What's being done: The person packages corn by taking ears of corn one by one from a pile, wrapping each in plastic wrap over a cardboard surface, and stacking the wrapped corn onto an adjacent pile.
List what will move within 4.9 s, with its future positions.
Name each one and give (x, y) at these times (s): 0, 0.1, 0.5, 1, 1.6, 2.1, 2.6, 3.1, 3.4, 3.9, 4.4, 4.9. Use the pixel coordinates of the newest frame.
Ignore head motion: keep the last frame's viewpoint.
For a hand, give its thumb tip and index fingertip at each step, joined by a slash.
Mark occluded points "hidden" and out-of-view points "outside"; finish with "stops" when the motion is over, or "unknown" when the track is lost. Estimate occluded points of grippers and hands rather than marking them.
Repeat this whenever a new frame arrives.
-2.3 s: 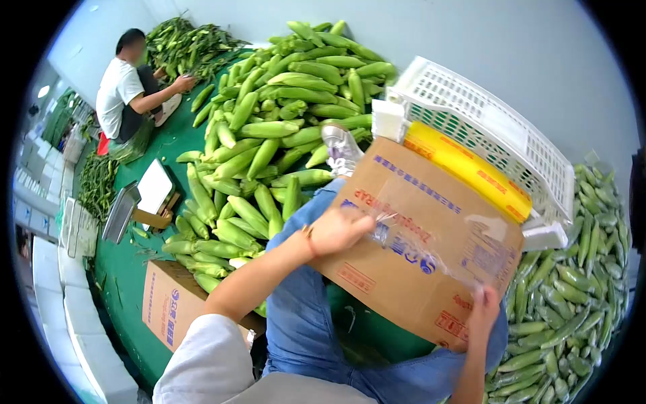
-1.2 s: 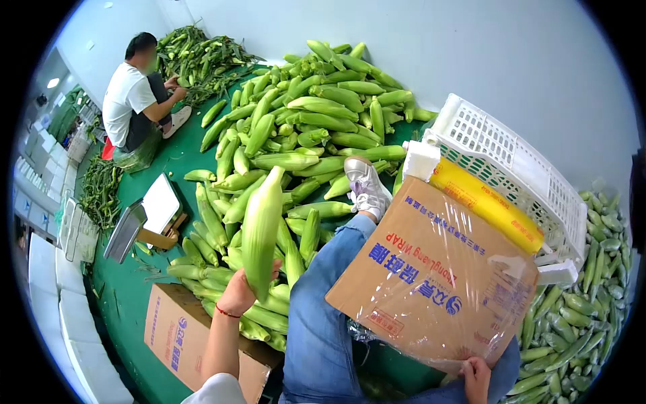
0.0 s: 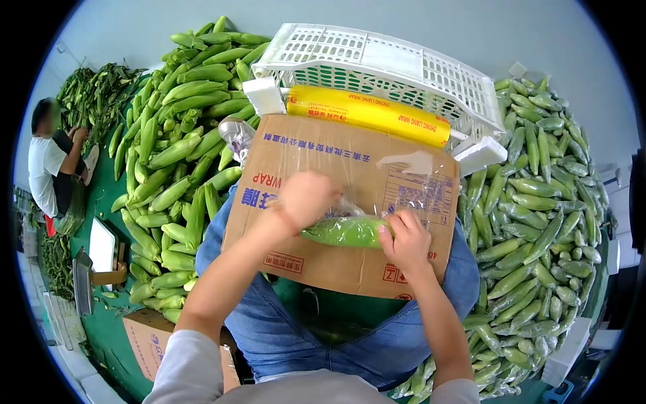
ear of corn in green husk: (348, 231) (358, 236) (344, 218) (319, 337) (329, 306) (418, 335) (535, 332) hidden hidden hidden hidden hidden
ear of corn in green husk: hidden hidden hidden hidden hidden hidden hidden hidden hidden hidden (182, 186) (365, 252)
left hand: (329, 201)/(325, 199) (343, 223)/(336, 217) (344, 196)/(338, 155) (346, 193)/(349, 170) (280, 249)/(295, 249) (368, 351)/(365, 319) (402, 308)/(415, 278) (303, 196)/(304, 175) (250, 227)/(252, 222) (188, 237)/(176, 230) (194, 228)/(173, 207) (335, 264)/(353, 230)
right hand: (378, 227)/(388, 223) (379, 230)/(390, 231) (355, 236)/(363, 211) (343, 345)/(341, 315) (346, 338)/(352, 307) (464, 327)/(472, 298) (542, 332)/(539, 331) (415, 248)/(421, 230) (430, 254)/(433, 253) (398, 287)/(401, 288) (396, 285)/(399, 286) (387, 276)/(393, 262)

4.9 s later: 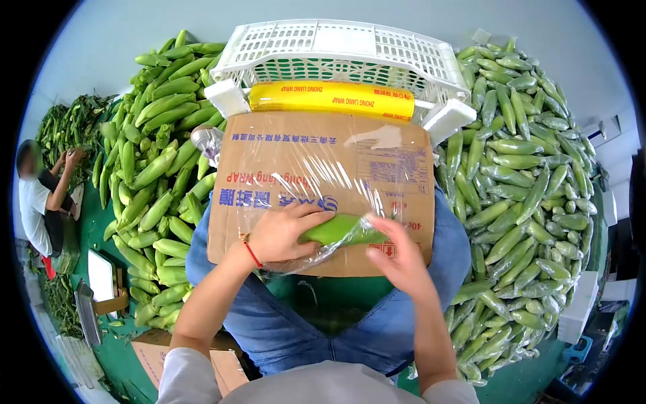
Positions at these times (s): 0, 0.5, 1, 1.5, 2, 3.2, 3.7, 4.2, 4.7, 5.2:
ear of corn in green husk: (341, 230) (320, 198) (333, 210) (297, 238) (297, 321) (525, 310) hidden hidden hidden hidden
ear of corn in green husk: hidden hidden hidden hidden hidden hidden hidden (154, 248) (172, 248) (122, 225)
left hand: (314, 247)/(326, 210) (275, 178)/(274, 178) (329, 234)/(311, 189) (321, 174)/(321, 139) (311, 280)/(311, 239) (427, 342)/(453, 306) (292, 249)/(288, 219) (240, 206)/(237, 206) (172, 242)/(163, 253) (130, 238)/(129, 224)
right hand: (366, 250)/(372, 236) (332, 209)/(346, 198) (334, 244)/(341, 220) (321, 262)/(327, 230) (336, 284)/(306, 316) (467, 309)/(465, 296) (516, 286)/(529, 284) (407, 214)/(406, 214) (392, 265)/(393, 267) (386, 265)/(388, 267)

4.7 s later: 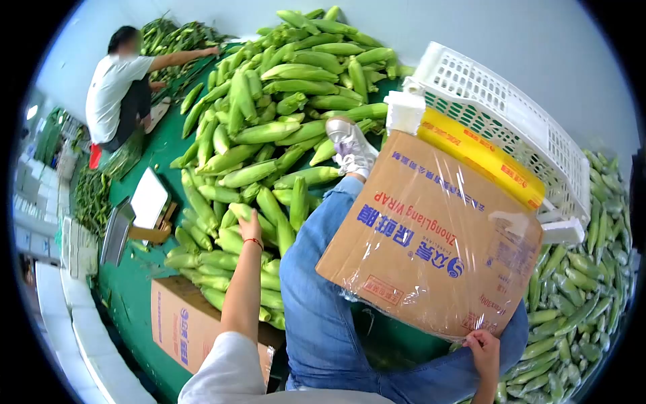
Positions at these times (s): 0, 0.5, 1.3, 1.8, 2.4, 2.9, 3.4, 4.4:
ear of corn in green husk: (254, 221) (229, 188) (472, 286) (468, 318) (439, 316) (468, 376) (487, 375) hidden
left hand: (255, 214)/(237, 217) (229, 205)/(231, 185) (405, 297)/(413, 288) (437, 324)/(444, 293) (454, 236)/(467, 200) (454, 316)/(471, 289) (406, 320)/(407, 334) (418, 300)/(433, 269)
right hand: (470, 337)/(469, 339) (470, 337)/(469, 339) (470, 292)/(483, 282) (464, 301)/(468, 303) (430, 329)/(447, 303) (455, 344)/(421, 363) (500, 368)/(507, 351) (566, 369)/(566, 360)

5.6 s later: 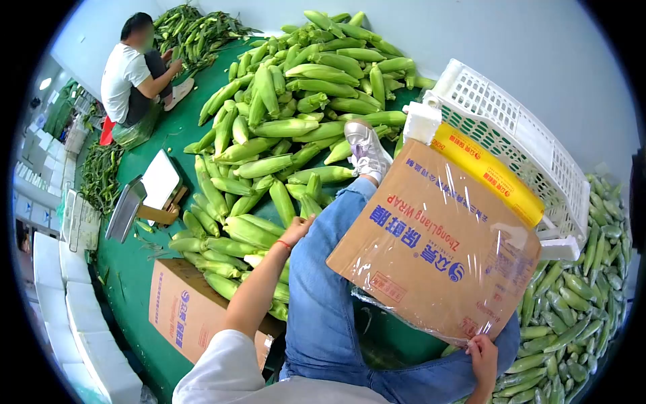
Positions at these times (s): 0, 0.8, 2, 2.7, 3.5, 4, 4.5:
ear of corn in green husk: (310, 209) (299, 204) (452, 282) (449, 303) (386, 351) (430, 351) (430, 370)
left hand: (313, 219)/(302, 217) (300, 234)/(301, 195) (447, 258)/(445, 251) (445, 298)/(443, 287) (459, 238)/(469, 220) (439, 296)/(447, 264) (391, 316)/(394, 329)
right hand: (472, 343)/(472, 345) (471, 343)/(472, 345) (479, 285)/(481, 288) (441, 319)/(460, 292) (402, 368)/(415, 336) (443, 338)/(409, 373) (481, 399)/(496, 385)

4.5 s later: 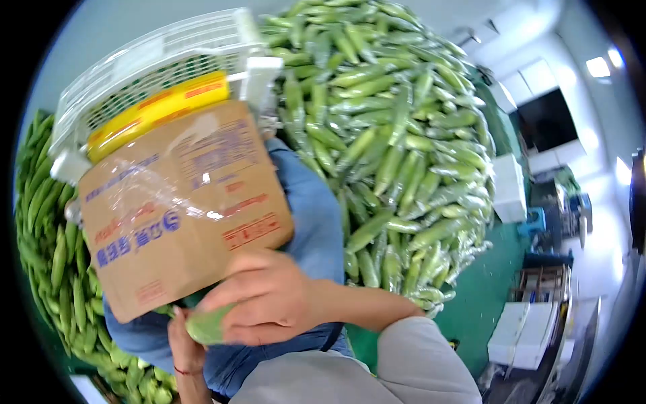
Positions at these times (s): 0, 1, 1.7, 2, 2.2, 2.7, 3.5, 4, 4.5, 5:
ear of corn in green husk: (215, 322) (473, 139) hidden hidden hidden hidden hidden hidden hidden hidden
ear of corn in green husk: (97, 305) (97, 305) (97, 305) (97, 305) (97, 305) (92, 289) (178, 235) (170, 231) (178, 219) (222, 335)
left hand: (172, 305)/(192, 307) (210, 272)/(194, 238) (115, 242)/(111, 241) (131, 327)/(128, 328) (96, 322)/(96, 323) (96, 299)/(98, 299) (174, 260)/(166, 228) (146, 212)/(144, 207) (148, 195)/(126, 164) (152, 190)/(145, 162)
right hand: (234, 330)/(215, 309) (479, 140)/(473, 139) (242, 191)/(244, 189) (260, 250)/(263, 249) (258, 250)/(261, 251) (253, 252)/(257, 253) (198, 235)/(194, 215) (180, 209)/(191, 209) (182, 248)/(163, 220) (232, 331)/(211, 303)

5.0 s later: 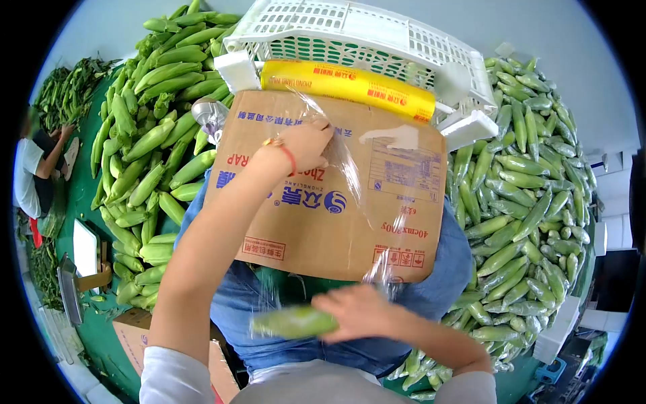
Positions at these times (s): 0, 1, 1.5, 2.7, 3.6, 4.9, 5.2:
ear of corn in green husk: hidden (502, 337) (502, 337) (508, 328) (474, 353) hidden hidden
ear of corn in green husk: (298, 322) (442, 325) (527, 309) (555, 314) stops
left hand: (326, 163)/(332, 132) (297, 263)/(313, 282) (450, 332)/(466, 292) (394, 243)/(395, 220) (376, 245)/(375, 222) (375, 250)/(368, 225) (366, 252)/(362, 226)
right hand: (326, 331)/(323, 298) (449, 309)/(451, 288) (481, 295)/(474, 277) (514, 324)/(506, 333) (481, 350)/(475, 360) (498, 324)/(509, 321) (489, 337)/(502, 330)

